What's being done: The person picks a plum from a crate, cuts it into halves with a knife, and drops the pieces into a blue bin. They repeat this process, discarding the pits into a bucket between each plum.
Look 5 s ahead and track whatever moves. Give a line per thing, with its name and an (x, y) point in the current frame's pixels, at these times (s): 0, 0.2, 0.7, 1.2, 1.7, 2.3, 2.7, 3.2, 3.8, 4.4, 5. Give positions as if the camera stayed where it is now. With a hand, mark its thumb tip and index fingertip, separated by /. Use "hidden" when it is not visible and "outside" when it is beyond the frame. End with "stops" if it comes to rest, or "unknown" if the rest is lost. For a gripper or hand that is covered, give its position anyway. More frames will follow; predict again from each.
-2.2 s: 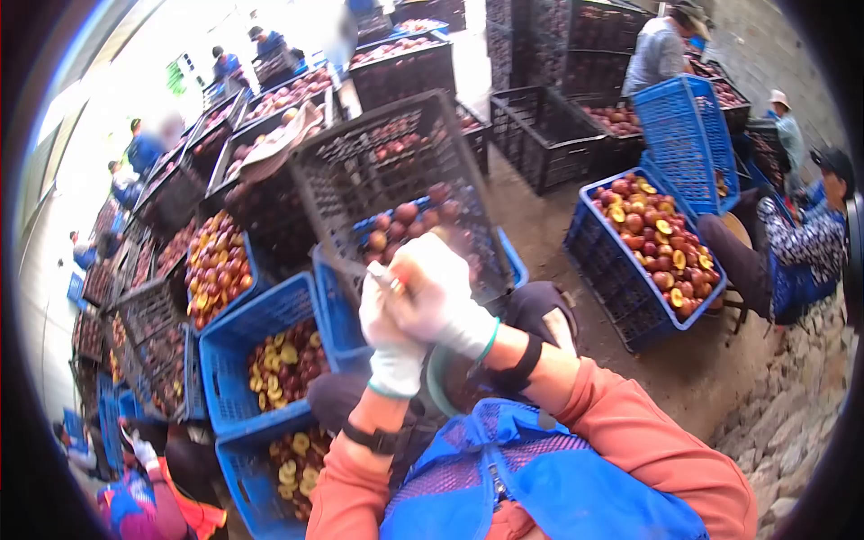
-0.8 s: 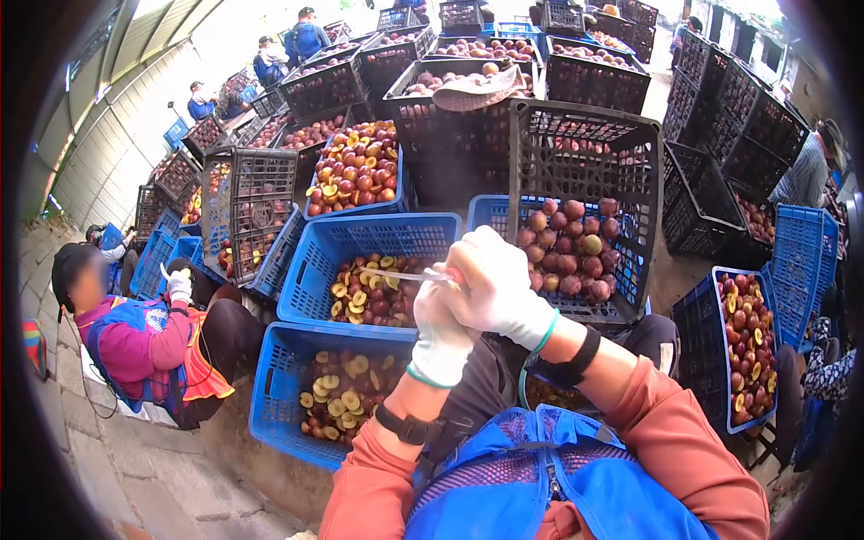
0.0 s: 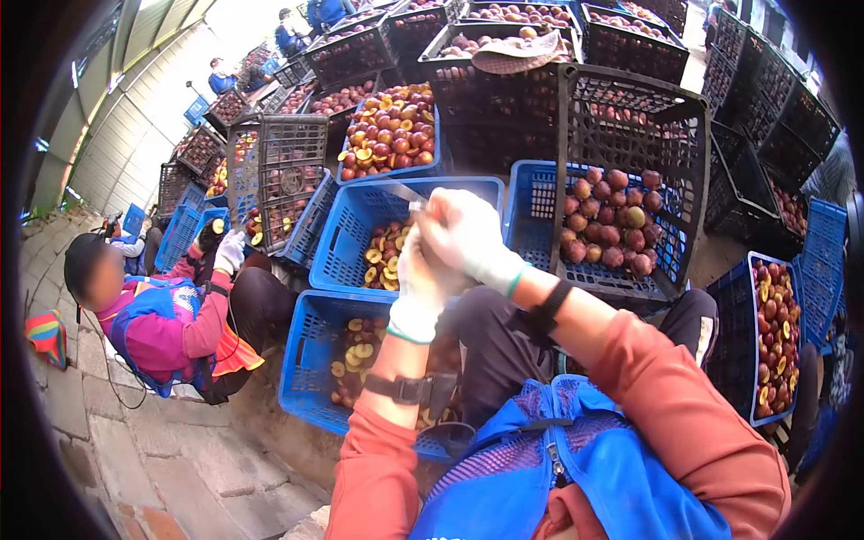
curved knife with red handle: (410, 201) (423, 327) (373, 224) (504, 187) (509, 192) (656, 223) (770, 252) (688, 252) (653, 294) (709, 284) (674, 294)
plum half: hidden hidden hidden (500, 222) (500, 241) hidden hidden hidden hidden hidden hidden
red plum: hidden hidden hidden hidden hidden hidden (573, 234) (665, 257) (646, 300) (664, 273) (668, 283)
left hand: (422, 233)/(437, 227) (466, 298)/(463, 263) (377, 224)/(403, 210) (360, 205)/(417, 203) (352, 224)/(371, 229) (582, 231)/(586, 231) (583, 253)/(574, 240) (656, 227)/(675, 261) (644, 265)/(658, 292) (659, 270)/(669, 262) (681, 298)/(673, 277)
right hand: (421, 213)/(435, 217) (434, 309)/(434, 285) (390, 232)/(400, 219) (487, 198)/(486, 211) (489, 213)/(491, 229) (653, 250)/(645, 246) (775, 271)/(769, 267) (694, 282)/(684, 282) (657, 319)/(660, 319) (721, 300)/(703, 337) (677, 322)/(679, 323)

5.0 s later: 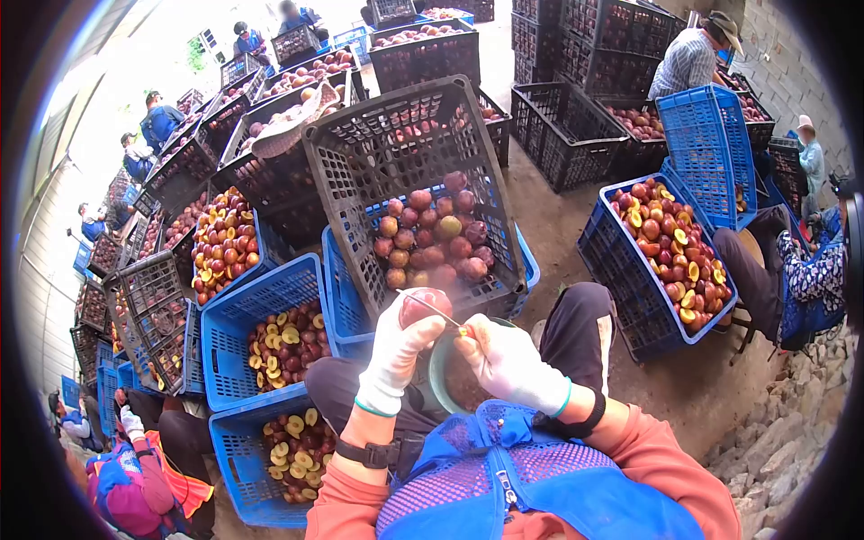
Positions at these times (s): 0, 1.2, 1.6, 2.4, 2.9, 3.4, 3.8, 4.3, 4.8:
curved knife with red handle: (443, 316) (455, 309) (453, 292) (488, 307) (502, 317) (456, 342) (443, 424) (341, 253) (403, 236)
red plum: (424, 310) (428, 292) (435, 268) (437, 292) (452, 312) hidden hidden hidden (335, 321)
left hand: (440, 322)/(437, 297) (451, 299)/(439, 285) (445, 275)/(459, 260) (461, 324)/(449, 261) (477, 343)/(470, 294) (436, 295)/(474, 303) (467, 389)/(481, 350) (350, 264)/(375, 248) (304, 301)/(345, 300)
right hand: (458, 343)/(468, 339) (453, 321)/(462, 323) (455, 310)/(450, 300) (484, 325)/(477, 323) (507, 336)/(504, 332) (453, 328)/(461, 314) (457, 392)/(461, 373) (353, 256)/(366, 260) (397, 261)/(393, 266)

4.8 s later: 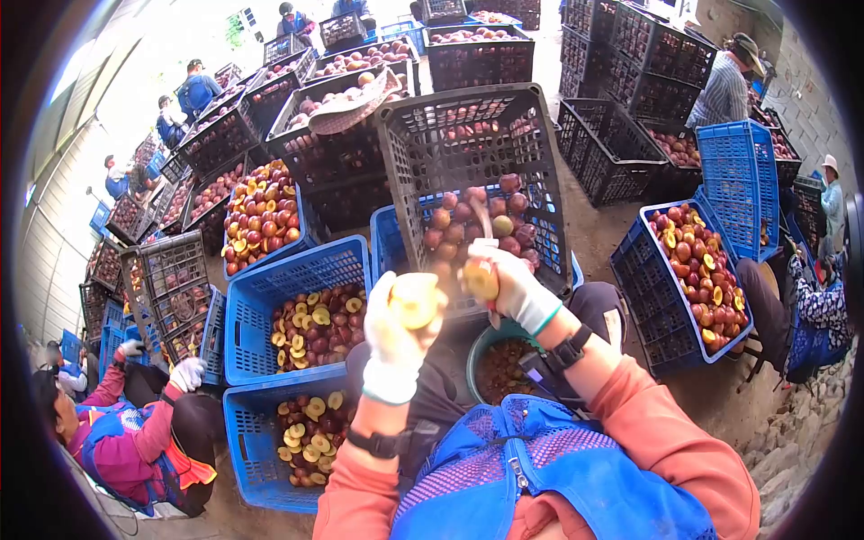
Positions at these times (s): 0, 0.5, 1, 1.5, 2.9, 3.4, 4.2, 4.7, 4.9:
curved knife with red handle: (485, 225) (462, 193) (553, 277) (569, 228) (521, 297) (526, 303) (538, 294) (562, 307) (568, 314)
orange-red plum: (440, 217) (440, 217) (442, 213) (502, 207) (498, 294) (515, 308) (522, 283) (540, 290) (541, 308)
left hand: (385, 277)/(428, 280) (293, 396)/(292, 391) (449, 210)/(432, 211) (495, 208)/(506, 196) (515, 303)/(504, 274) (530, 318)/(527, 293) (540, 294)/(529, 266) (564, 315)/(550, 272) (561, 339)/(557, 301)
right hand: (476, 248)/(469, 254) (467, 234)/(462, 230) (561, 294)/(549, 298) (575, 238)/(561, 249) (527, 321)/(533, 321) (530, 330)/(541, 328) (538, 310)/(532, 309) (555, 318)/(539, 312) (569, 332)/(571, 324)

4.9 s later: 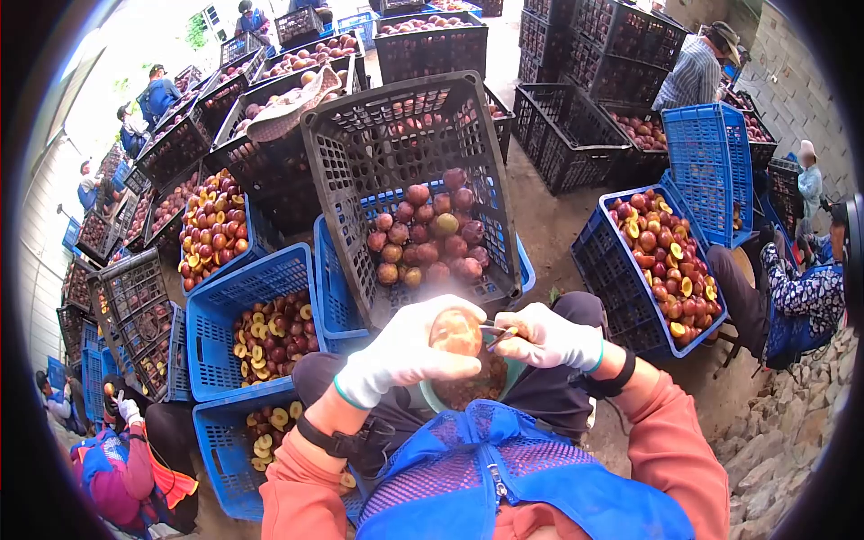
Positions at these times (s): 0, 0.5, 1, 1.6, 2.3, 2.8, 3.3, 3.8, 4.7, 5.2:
curved knife with red handle: (497, 333) (460, 366) (443, 371) (461, 214) (432, 228) (585, 242) (481, 223) (443, 315) (437, 338) (453, 342)
orange-red plum: (455, 335) hidden hidden (403, 304) hidden hidden hidden hidden hidden hidden
yellow-green plum: (445, 224) (445, 224) (445, 224) (445, 224) (445, 224) (448, 222) (459, 249) (433, 339) (416, 329) (430, 329)
left hand: (477, 369)/(476, 325) (489, 358)/(500, 322) (476, 338)/(485, 315) (374, 273)/(414, 288) (278, 355)/(277, 342) (461, 223)/(450, 220) (458, 245)/(464, 225) (416, 326)/(444, 315) (422, 334)/(433, 315) (448, 334)/(440, 317)
right hand: (497, 354)/(502, 343) (469, 355)/(468, 332) (457, 352)/(470, 337) (444, 226)/(438, 239) (432, 249)/(424, 257) (590, 261)/(580, 260) (497, 245)/(490, 251) (449, 344)/(457, 340) (446, 359)/(458, 351) (447, 360)/(460, 354)

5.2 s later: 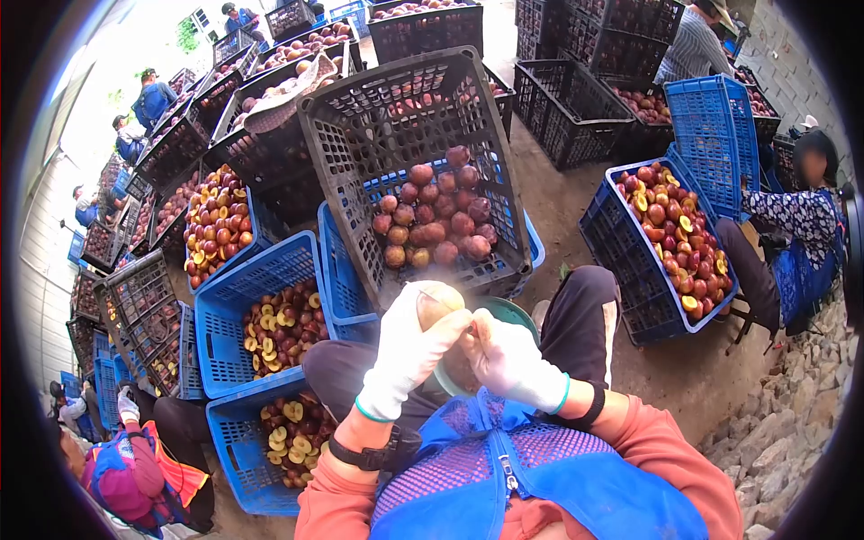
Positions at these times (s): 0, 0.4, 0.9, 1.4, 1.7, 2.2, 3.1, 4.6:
curved knife with red handle: (463, 319) (460, 303) (471, 295) (479, 300) (478, 303) (495, 313) (370, 322) (540, 239)
yellow-green plum: (439, 306) (440, 293) (457, 277) (452, 275) (446, 273) hidden hidden hidden
left hand: (458, 311)/(449, 293) (464, 294)/(454, 282) (465, 287)/(467, 259) (455, 283)/(416, 237) (462, 287)/(401, 235) (496, 318)/(484, 267) (400, 281)/(427, 264) (445, 240)/(433, 219)
right hand: (458, 338)/(472, 331) (463, 322)/(476, 317) (470, 313)/(484, 301) (477, 314)/(494, 312) (478, 319)/(497, 315) (491, 310)/(500, 285) (395, 297)/(411, 291) (548, 262)/(539, 258)

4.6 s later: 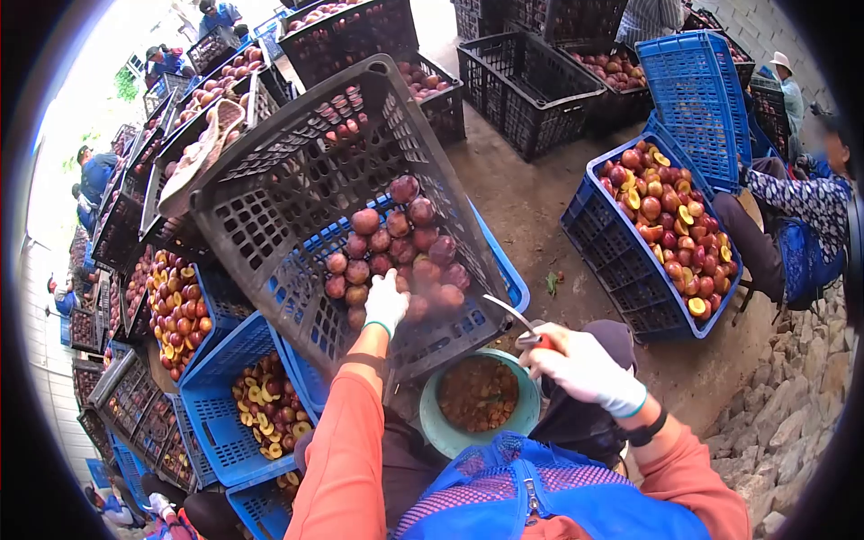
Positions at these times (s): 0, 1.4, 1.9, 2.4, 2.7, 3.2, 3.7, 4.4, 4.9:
curved knife with red handle: (521, 323) (386, 443) (407, 454) (420, 458) (385, 439) (442, 473) (469, 462) (432, 508) (394, 538)
red plum: (398, 283) (390, 431) (380, 471) (399, 477) (407, 463) (400, 493) (414, 496) hidden hidden
left hand: (409, 297)/(391, 272) (351, 407)/(390, 406) (394, 476)/(399, 449) (417, 484)/(410, 458) (433, 475)/(417, 442) (422, 523)/(424, 457) (460, 528)/(428, 454) (450, 475)/(469, 448) (423, 507)/(431, 472)
right hand: (535, 357)/(523, 344) (420, 468)/(410, 482) (426, 477)/(439, 466) (431, 484)/(438, 469) (432, 483)/(428, 459) (425, 494)/(410, 462) (457, 488)/(436, 467) (433, 500)/(433, 498) (399, 516)/(402, 515)

